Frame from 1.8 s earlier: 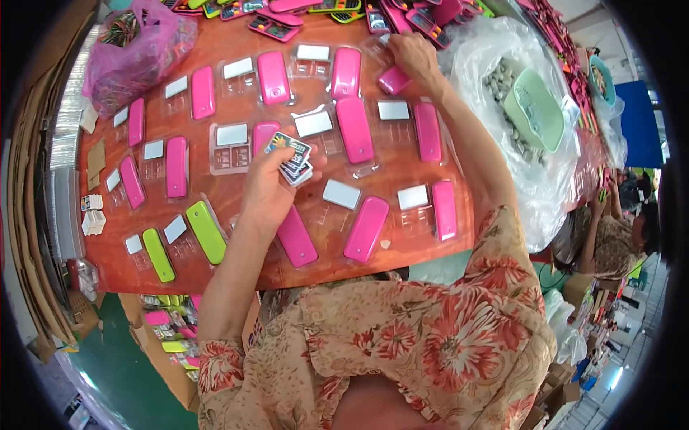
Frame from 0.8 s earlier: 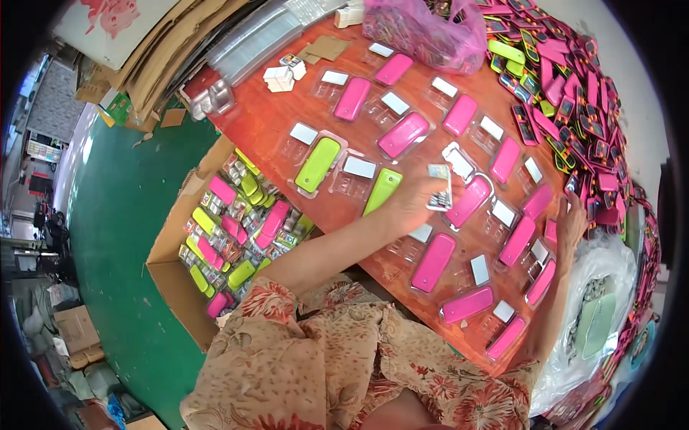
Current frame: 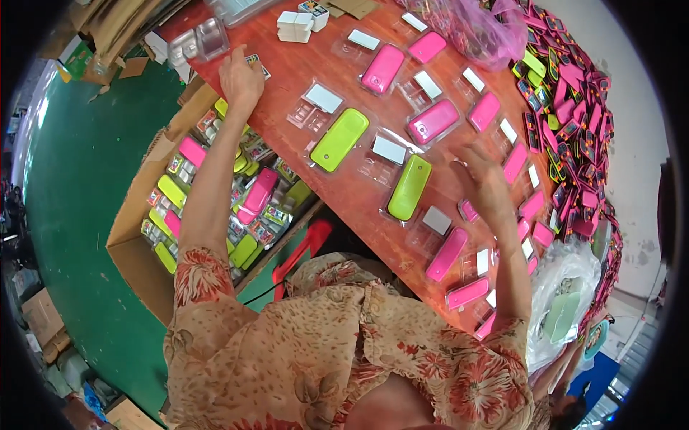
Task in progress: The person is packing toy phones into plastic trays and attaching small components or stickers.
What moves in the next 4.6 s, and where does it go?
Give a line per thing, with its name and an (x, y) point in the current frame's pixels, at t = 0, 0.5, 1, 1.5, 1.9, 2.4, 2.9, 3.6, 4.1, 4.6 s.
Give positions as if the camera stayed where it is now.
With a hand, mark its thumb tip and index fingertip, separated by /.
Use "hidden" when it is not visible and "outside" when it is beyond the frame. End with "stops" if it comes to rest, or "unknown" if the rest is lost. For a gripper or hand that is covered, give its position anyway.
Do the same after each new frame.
bunch of colorful packets: hidden hidden hidden hidden hidden hidden (468, 19) outside (506, 106) (503, 214)
green packet: hidden hidden hidden hidden hidden hidden hidden hidden (528, 142) (555, 220)
left hand: (259, 62)/(246, 47) (331, 139)/(328, 114) (346, 124)/(349, 101) (486, 7)/(489, 7) (476, 35)/(476, 17) (468, 43)/(468, 14) (465, 19)/(463, 16) outside (515, 107)/(519, 97) (514, 212)/(513, 211)
right hand: (459, 167)/(457, 153) (400, 160)/(398, 156) (462, 101)/(458, 84) (468, 48)/(461, 40) (489, 53)/(488, 47) (481, 56)/(490, 49) (487, 51)/(497, 48) (516, 50)/(513, 44) (517, 138)/(512, 132) (552, 221)/(554, 218)

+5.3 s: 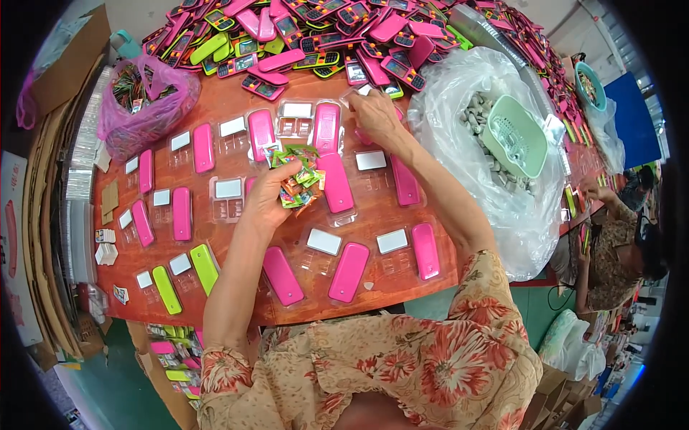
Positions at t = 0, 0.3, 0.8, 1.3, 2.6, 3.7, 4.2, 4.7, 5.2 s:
bunch of colorful packets: (298, 176) (299, 171) (309, 175) (318, 171) (323, 245) (261, 245) (292, 235) (281, 226) (278, 223)
green packet: hidden hidden hidden hidden (393, 218) (387, 241) stops
green packet: hidden hidden hidden hidden hidden (335, 186) (330, 243) stops
green packet: hidden hidden hidden hidden hidden hidden hidden (300, 231) (291, 181)
left hand: (302, 163)/(305, 157) (302, 156)/(307, 152) (314, 162)/(315, 154) (323, 156)/(327, 151) (325, 218)/(335, 218) (268, 223)/(276, 222) (293, 209)/(305, 204) (290, 204)/(292, 197) (289, 201)/(293, 192)
right hand: (361, 111)/(358, 108) (366, 123)/(366, 118) (373, 92)/(374, 91) (339, 128)/(333, 125) (410, 217)/(405, 214) (354, 183)/(354, 180) (302, 220)/(298, 204) (312, 219)/(307, 206) (292, 169)/(285, 160)

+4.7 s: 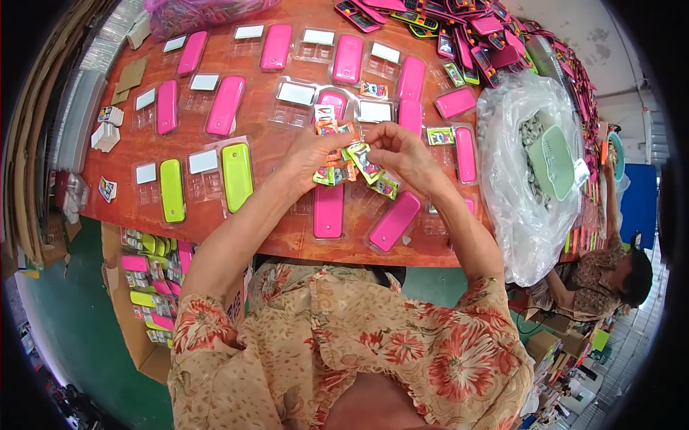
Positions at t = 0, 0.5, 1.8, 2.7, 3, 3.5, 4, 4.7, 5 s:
bunch of colorful packets: (335, 153) (336, 148) (296, 135) (268, 141) (284, 147) (309, 139) (320, 141) (317, 136) (310, 131)
green packet: (364, 161) (373, 114) stops
green packet: hidden hidden (380, 166) (282, 90) stops
left hand: (355, 133)/(356, 128) (360, 129)/(361, 122) (306, 106)/(314, 113) (269, 111)/(279, 112) (284, 121)/(296, 122) (318, 114)/(323, 115) (331, 116)/(335, 118) (327, 112)/(333, 112) (318, 105)/(324, 106)
right hand: (371, 156)/(368, 142) (368, 100)/(362, 89) (389, 175)/(390, 159) (385, 187)/(386, 169) (394, 186)/(397, 173) (387, 101)/(388, 95) (381, 94)/(383, 90) (373, 100)/(375, 91) (373, 101)/(371, 86)

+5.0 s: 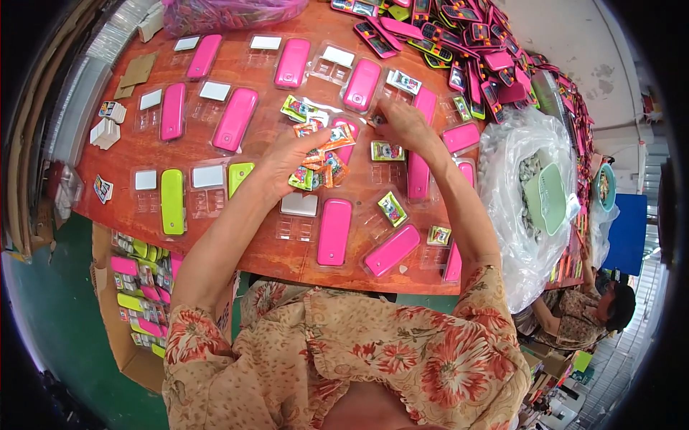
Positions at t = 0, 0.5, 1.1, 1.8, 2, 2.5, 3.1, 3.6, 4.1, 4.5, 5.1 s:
bunch of colorful packets: (321, 155) (314, 139) (286, 126) (219, 93) (183, 104) (172, 121) (147, 150) (180, 128) (183, 113) (197, 110) (176, 137)
orange packet: (376, 119) (364, 66) (356, 61) (343, 54) stops
white printed packet: hidden hidden (281, 92) (276, 64) (275, 57) (273, 42) stops
orange packet: hidden hidden hidden (235, 64) (210, 38) (196, 42) stops
orange packet: hidden hidden hidden hidden hidden hidden hidden (183, 116) (226, 84) (223, 85) (220, 87)
orange packet: hidden hidden hidden hidden hidden hidden hidden hidden hidden (190, 117) (217, 160)
left hand: (332, 130)/(337, 131) (326, 113)/(332, 118) (302, 103)/(309, 98) (218, 69)/(220, 70) (174, 78)/(178, 82) (172, 89)/(177, 93) (139, 119)/(147, 124) (169, 97)/(176, 96) (176, 89)/(181, 90) (181, 94)/(185, 95) (167, 128)/(173, 125)
right hand: (382, 128)/(381, 112) (363, 73)/(365, 64) (299, 81)/(291, 79) (241, 61)/(241, 59) (217, 34)/(219, 34) (168, 82)/(167, 80) (154, 88)/(149, 81) (187, 102)/(188, 93) (229, 74)/(228, 66) (198, 127)/(198, 119) (232, 147)/(231, 142)

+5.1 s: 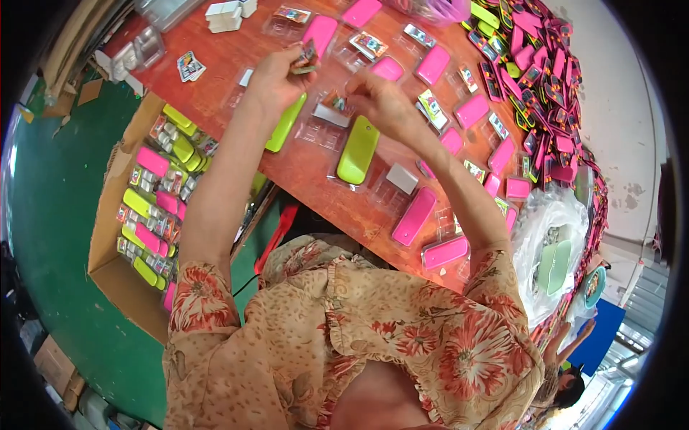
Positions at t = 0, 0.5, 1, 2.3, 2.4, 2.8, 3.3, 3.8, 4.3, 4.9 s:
bunch of colorful packets: (304, 60) (341, 139) (354, 162) hidden hidden hidden hidden hidden hidden hidden
mint green plastic basket: (554, 267) (554, 267) (554, 267) (554, 267) (554, 267) (554, 267) (554, 267) (554, 267) (555, 264) (548, 236)
orange packet: hidden (357, 132) (402, 171) hidden hidden hidden (412, 180) (412, 180) hidden hidden
orange packet: hidden hidden hidden (258, 80) (259, 76) (266, 76) (277, 76) (288, 76) (288, 76) hidden
green packet: hidden hidden hidden (234, 110) (239, 106) (285, 69) hidden hidden hidden hidden
left hand: (300, 47)/(307, 48) (374, 113)/(375, 121) (370, 145)/(372, 133) (227, 90)/(224, 84) (232, 86)/(229, 80) (275, 54)/(274, 44) (327, 41)/(326, 18) (394, 91)/(403, 68) (531, 212)/(530, 204) (554, 223)/(543, 214)
right hand: (355, 99)/(356, 94) (375, 111)/(366, 110) (415, 179)/(422, 168) (273, 84)/(267, 77) (271, 77)/(264, 70) (283, 78)/(279, 52) outside (428, 130)/(431, 116) (535, 272)/(543, 266) (549, 251)/(547, 243)

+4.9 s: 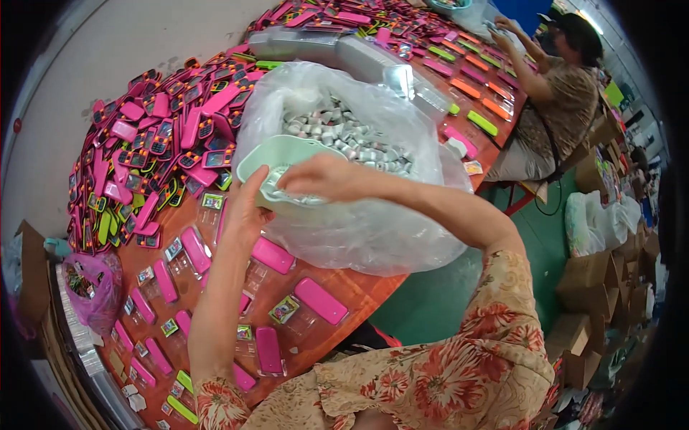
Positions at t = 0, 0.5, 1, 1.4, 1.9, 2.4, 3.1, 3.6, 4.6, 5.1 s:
mint green plastic basket: (291, 170) (293, 177) (294, 172) (301, 170) (302, 175) (297, 178) (301, 171) (306, 175) (298, 175) (272, 217)
left hand: (267, 167)/(269, 171) (258, 163)/(262, 168) (261, 153)/(258, 156) (271, 149)/(275, 154) (268, 160)/(265, 162) (260, 170)/(261, 173) (261, 164)/(261, 172) (267, 169)/(272, 172) (264, 184)/(274, 179) (242, 236)/(239, 211)
right hand: (292, 193)/(288, 188) (329, 119)/(328, 115) (325, 135)/(336, 125) (334, 142)/(335, 128) (322, 121)/(323, 121) (299, 104)/(301, 99) (292, 122)/(301, 131) (305, 130)/(314, 120) (298, 139)/(292, 126) (256, 208)/(243, 194)

